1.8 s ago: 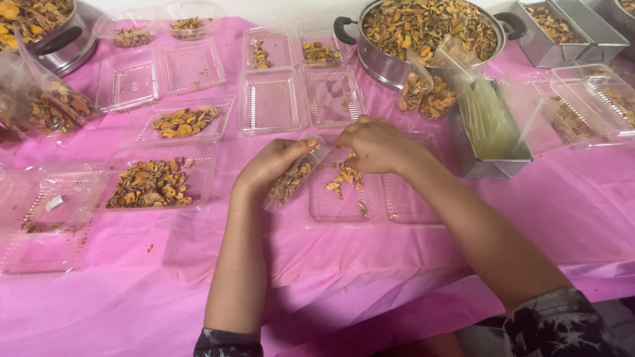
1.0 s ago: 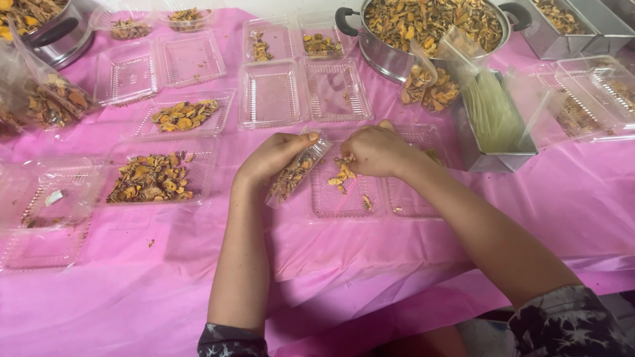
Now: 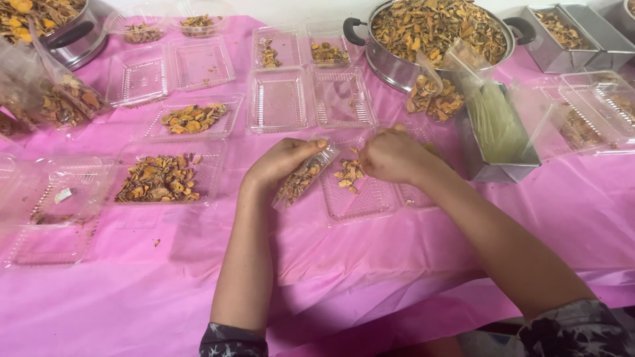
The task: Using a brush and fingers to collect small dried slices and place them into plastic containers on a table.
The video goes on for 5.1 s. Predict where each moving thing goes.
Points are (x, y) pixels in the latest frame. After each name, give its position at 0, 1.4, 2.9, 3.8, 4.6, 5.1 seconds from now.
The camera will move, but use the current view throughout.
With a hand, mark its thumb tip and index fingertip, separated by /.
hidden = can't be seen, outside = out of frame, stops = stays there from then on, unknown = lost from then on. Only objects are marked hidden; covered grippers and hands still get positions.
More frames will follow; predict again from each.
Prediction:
small clear zip bag of dried slices: (304, 176) (302, 174) (325, 141) (295, 144) (307, 163) (307, 162)
left hand: (336, 143)/(322, 169) (325, 142)/(319, 163) (342, 158)/(324, 124) (286, 123)/(301, 110) (319, 135)/(321, 147) (319, 135)/(320, 145)
right hand: (365, 167)/(371, 167) (348, 190)/(333, 169) (353, 140)/(334, 107) (356, 158)/(340, 143) (354, 167)/(343, 162) (327, 181)/(326, 179)

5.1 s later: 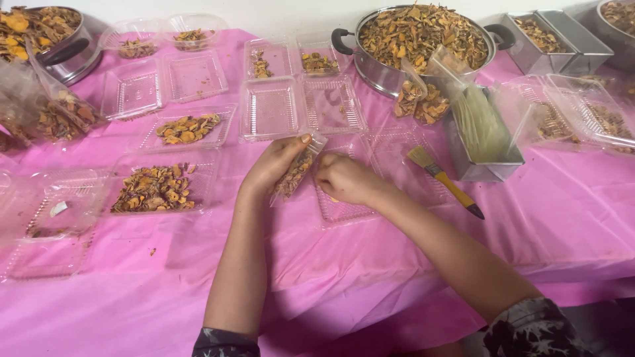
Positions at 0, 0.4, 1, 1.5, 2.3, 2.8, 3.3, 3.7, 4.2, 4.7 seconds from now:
small bunch of dried orange slices: (338, 186) (338, 188) (335, 179) (335, 179) (335, 179) (335, 179) (333, 182) (330, 175) (334, 191) (333, 191)
right hand: (319, 186)/(318, 184) (352, 191)/(346, 196) (358, 174)/(359, 169) (354, 184)/(362, 187) (345, 180)/(349, 177) (350, 196)/(350, 199) (339, 173)/(334, 177) (336, 193)/(337, 196) (336, 196)/(318, 177) (334, 191)/(331, 190)

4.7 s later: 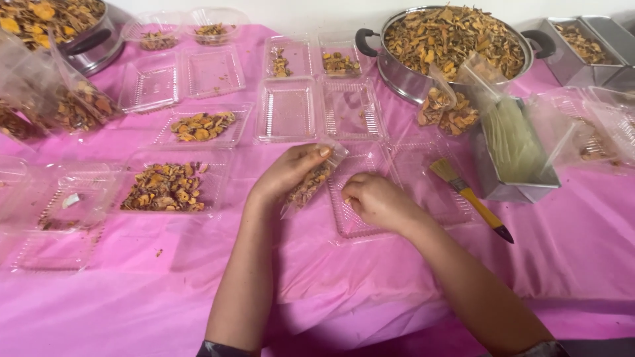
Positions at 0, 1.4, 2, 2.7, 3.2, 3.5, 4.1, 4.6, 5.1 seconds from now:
small clear zip bag of dried slices: (314, 179) (308, 158) (309, 162) (330, 157) (333, 155) (334, 160) (336, 160) (344, 155) (345, 156)
left hand: (332, 151)/(336, 159) (323, 132)/(312, 112) (320, 128)/(320, 137) (352, 175)/(331, 128) (354, 170)/(332, 126) (355, 174)/(333, 129) (356, 175)/(334, 131) (364, 177)/(340, 125) (363, 170)/(340, 124)
right hand: (350, 202)/(347, 200) (371, 150)/(359, 140) (359, 211)/(365, 200) (375, 163)/(374, 160) (388, 180)/(389, 179) (382, 208)/(384, 205) (380, 195)/(385, 195) (363, 135)/(364, 132) (343, 143)/(354, 167)

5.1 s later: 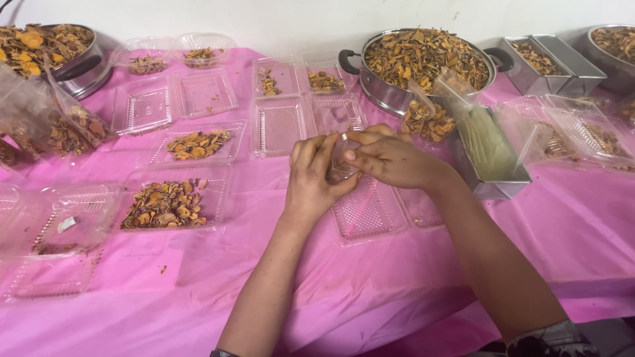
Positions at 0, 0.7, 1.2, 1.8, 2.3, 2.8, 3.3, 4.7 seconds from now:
small clear zip bag of dried slices: (342, 164) (330, 160) (310, 156) (341, 200) (354, 203) (368, 207) (383, 211) (349, 189)
left hand: (359, 176)/(336, 135) (341, 168)/(308, 121) (329, 160)/(296, 116) (315, 147)/(319, 150) (305, 153)/(302, 160) (303, 157)/(298, 157) (316, 149)/(318, 148) (351, 158)/(350, 159)
right hand: (342, 150)/(351, 173) (341, 171)/(334, 151) (322, 157)/(314, 152) (341, 167)/(364, 170) (537, 229)/(533, 222) (580, 227)/(566, 217) (390, 171)/(409, 182) (353, 161)/(351, 153)

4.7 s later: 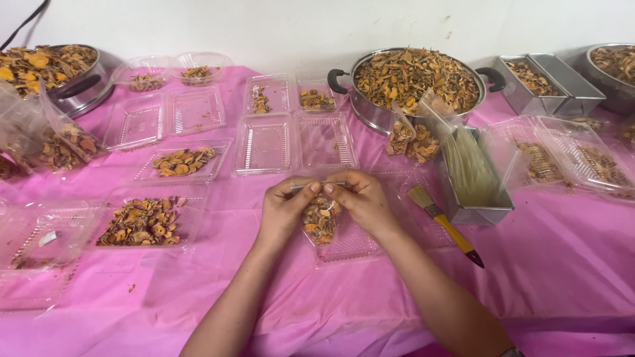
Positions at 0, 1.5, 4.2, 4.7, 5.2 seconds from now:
small clear zip bag of dried slices: (319, 214) (371, 119) (379, 126) stops
yellow-handled brush: (446, 224) (446, 224) (433, 211) hidden hidden
left hand: (322, 183)/(322, 184) (298, 179)/(287, 173) unknown
right hand: (324, 186)/(323, 177) (379, 118)/(381, 114) (409, 178)/(408, 173) (389, 215)/(393, 213) (389, 208)/(388, 200)

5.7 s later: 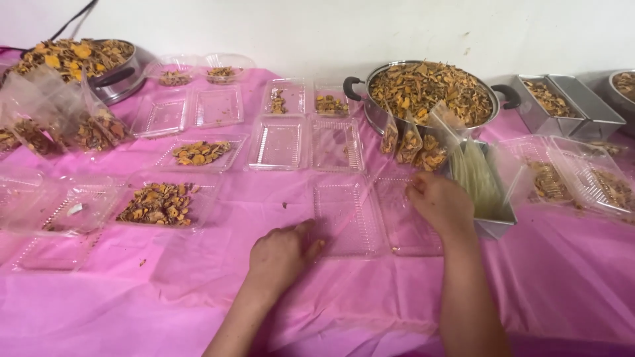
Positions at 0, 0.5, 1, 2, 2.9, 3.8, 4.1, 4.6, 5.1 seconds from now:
clear plastic clamshell container: (377, 215) (338, 215) (321, 213) (304, 138) (313, 146) stops
yellow-handled brush: hidden (401, 227) (389, 218) (399, 166) (371, 180) (342, 204) (343, 204) (343, 206) (308, 209)
clear clamshell with dried slices in both halves: (309, 99) (309, 99) (309, 99) (309, 99) (309, 99) (305, 94) (302, 98) (294, 84) (269, 62)
left hand: (321, 244)/(311, 225) (277, 237)/(272, 216) (255, 245)/(252, 221) (269, 152)/(253, 132) (285, 118)/(287, 121) (310, 105)/(312, 101) (305, 117)/(306, 106) (286, 104)/(297, 100) (255, 85)/(276, 78)
right hand: (401, 191)/(408, 185) (387, 217)/(399, 205) (377, 230)/(392, 216) (392, 175)/(405, 165) (368, 190)/(368, 177) (347, 208)/(347, 204) (348, 208)/(348, 204) (348, 210)/(348, 206) (312, 208)/(309, 200)

